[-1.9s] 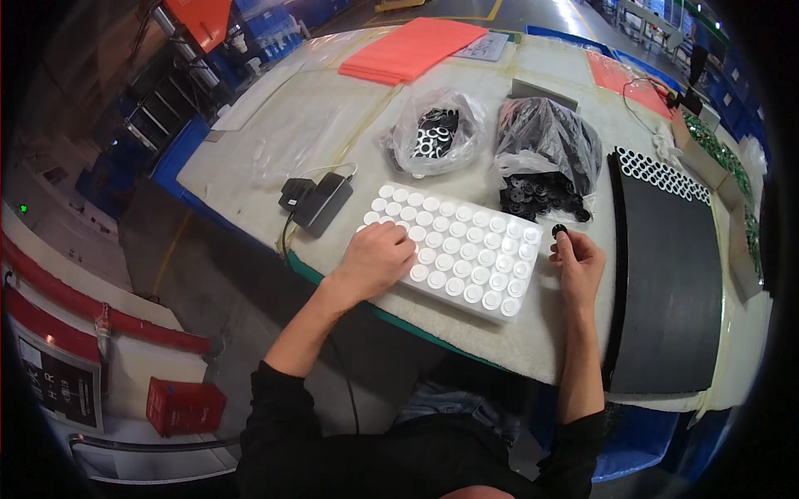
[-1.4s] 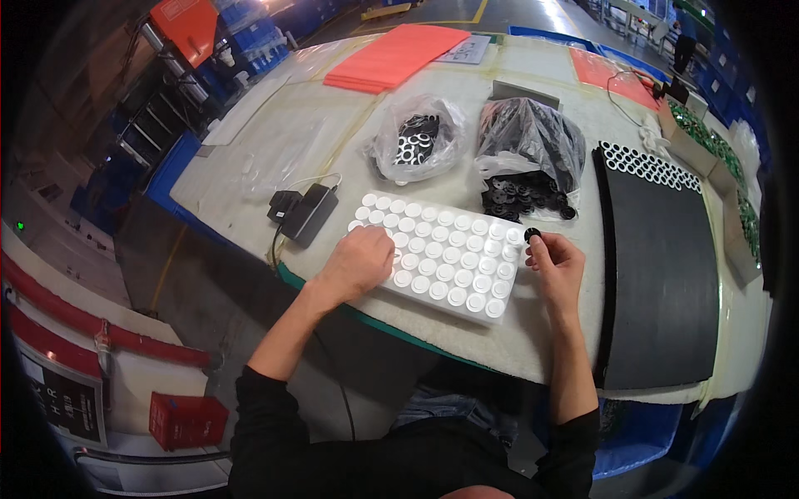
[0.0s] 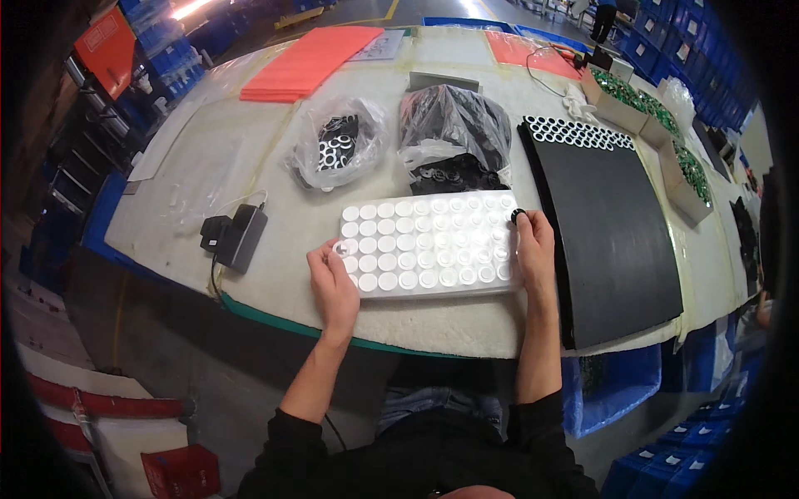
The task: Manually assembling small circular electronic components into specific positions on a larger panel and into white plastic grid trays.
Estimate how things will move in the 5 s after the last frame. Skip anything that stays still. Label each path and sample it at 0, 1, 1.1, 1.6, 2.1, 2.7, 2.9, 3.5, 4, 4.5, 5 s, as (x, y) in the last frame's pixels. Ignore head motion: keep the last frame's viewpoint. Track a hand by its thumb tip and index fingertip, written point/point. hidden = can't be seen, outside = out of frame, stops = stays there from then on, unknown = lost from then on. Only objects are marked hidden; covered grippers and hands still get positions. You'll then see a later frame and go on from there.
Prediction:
black round cap: (518, 216) (450, 311) (448, 310) (446, 315) (448, 315) (448, 324) (451, 321) (443, 337) (452, 322) (476, 321) (474, 320)
white ring sticker: (341, 248) (442, 321) (445, 320) (447, 317) (448, 317) (448, 324) (451, 322) (443, 337) (452, 322) (476, 321) (474, 320)
left hand: (332, 254)/(334, 250) (430, 327)/(433, 319) (431, 323)/(430, 314) (440, 315)/(438, 307) (440, 316)/(436, 307) (438, 321)/(436, 309) (444, 327)/(445, 313) (436, 336)/(442, 325) (441, 323)/(445, 317) (466, 326)/(471, 318) (467, 317)/(471, 317)
right hand: (519, 214)/(514, 222) (461, 315)/(450, 312) (459, 316)/(449, 312) (456, 319)/(446, 312) (456, 322)/(448, 315) (456, 323)/(450, 321) (460, 321)/(452, 318) (448, 334)/(452, 325) (456, 334)/(463, 318) (482, 326)/(485, 312) (483, 330)/(491, 312)

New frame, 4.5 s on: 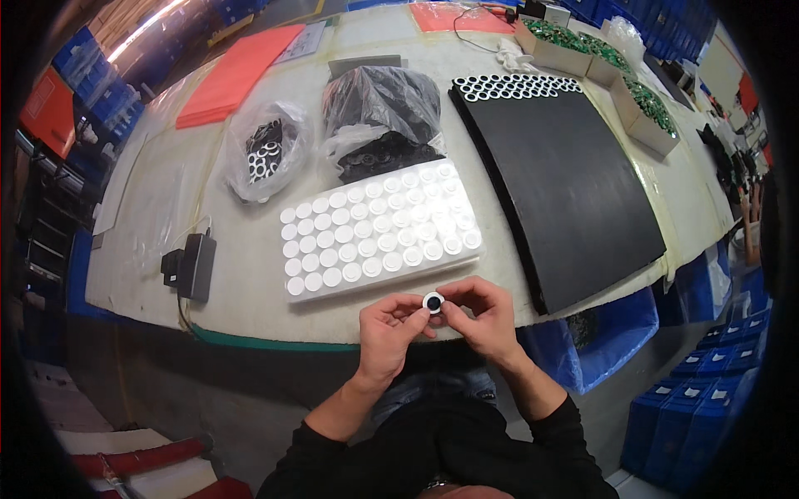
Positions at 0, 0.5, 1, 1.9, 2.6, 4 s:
black round cap: (433, 302) (432, 300) (517, 209) (568, 101) hidden hidden
white ring sticker: (433, 302) (432, 300) (516, 209) (568, 101) hidden hidden
left hand: (424, 308)/(429, 299) (425, 298)/(430, 297) (446, 306)/(452, 298) (457, 323)/(460, 314) (366, 306)/(364, 295) (321, 257)/(292, 235)
right hand: (440, 306)/(440, 291) (443, 309)/(446, 289) (526, 218)/(527, 203) (568, 104)/(568, 95) (428, 148)/(430, 139) (473, 212)/(468, 203)

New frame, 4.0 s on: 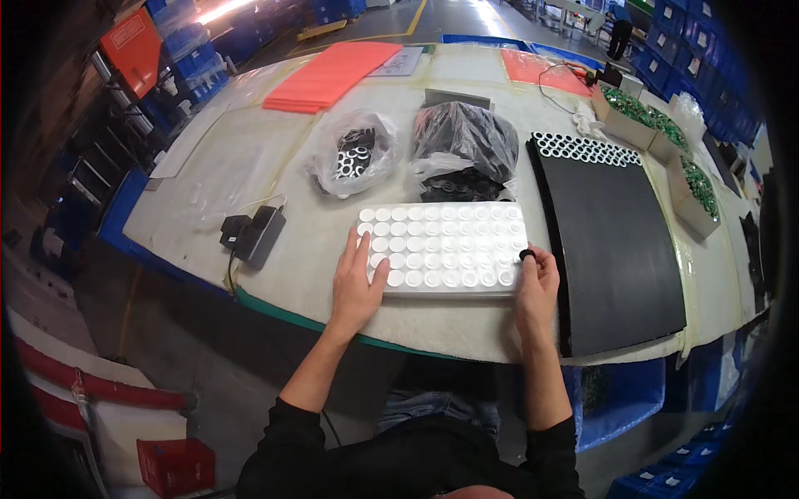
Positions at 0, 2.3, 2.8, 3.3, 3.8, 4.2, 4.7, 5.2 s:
black round cap: (527, 256) (528, 287) (526, 288) (530, 286) (483, 320) (480, 324) (476, 325) (473, 329)
white ring sticker: hidden hidden hidden (398, 242) (479, 327) stops
left hand: (385, 262)/(363, 235) (410, 259)/(401, 248) (408, 259)/(402, 255) (398, 244)/(401, 244) (466, 325)/(467, 318) (470, 325)/(470, 318) (471, 324)/(468, 317) (465, 326)/(466, 313)
right hand: (527, 255)/(524, 247) (532, 294)/(531, 287) (529, 294)/(528, 288) (530, 292)/(536, 284) (491, 328)/(487, 318) (491, 329)/(483, 320) (485, 333)/(478, 323) (482, 335)/(476, 327)

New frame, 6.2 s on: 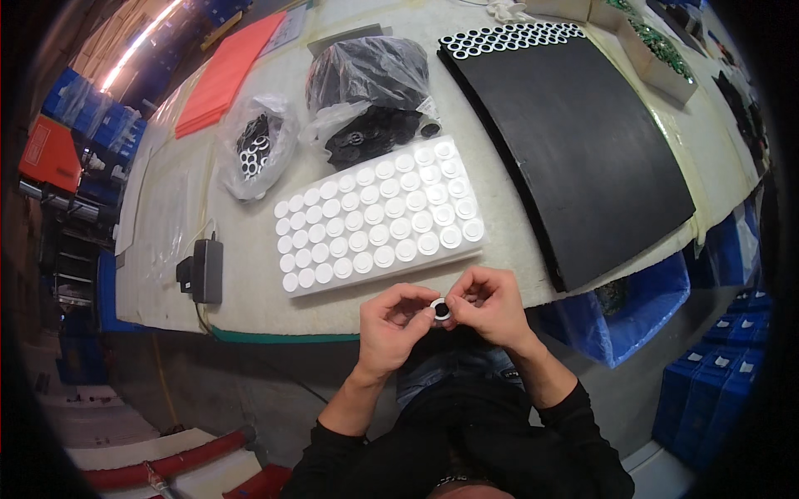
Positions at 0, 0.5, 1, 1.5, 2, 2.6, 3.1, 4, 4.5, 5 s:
black round cap: (441, 309) (475, 290) (597, 65) (579, 50) hidden hidden hidden hidden hidden hidden
white ring sticker: (441, 309) (472, 289) (596, 65) (579, 50) hidden hidden hidden hidden hidden hidden
black round cap: hidden hidden hidden hidden hidden hidden hidden (484, 206) (501, 221) (494, 240)
left hand: (431, 310)/(432, 289) (462, 296)/(460, 278) (478, 312)/(482, 304) (480, 322)/(478, 307) (478, 312)/(481, 300) (463, 320)/(470, 309) (261, 135)/(259, 129) (392, 269)/(382, 225) (349, 270)/(328, 239) (330, 272)/(317, 240)
right hand: (445, 301)/(448, 298) (478, 308)/(479, 294) (590, 66)/(593, 64) (579, 56)/(577, 51) (556, 56)/(553, 47) (442, 132)/(445, 122) (428, 134)/(438, 114) (493, 208)/(491, 207) (508, 223)/(507, 222) (499, 242)/(500, 238)

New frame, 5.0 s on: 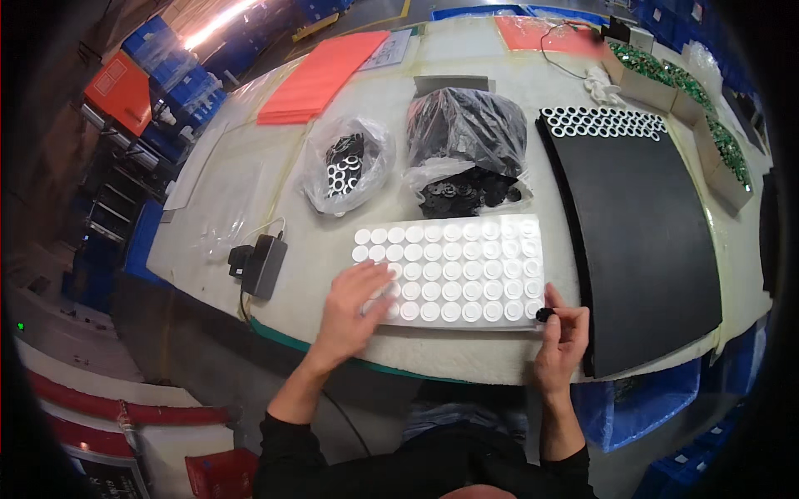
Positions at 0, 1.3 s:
left hand: (393, 306)/(389, 274) (410, 262)/(404, 258)

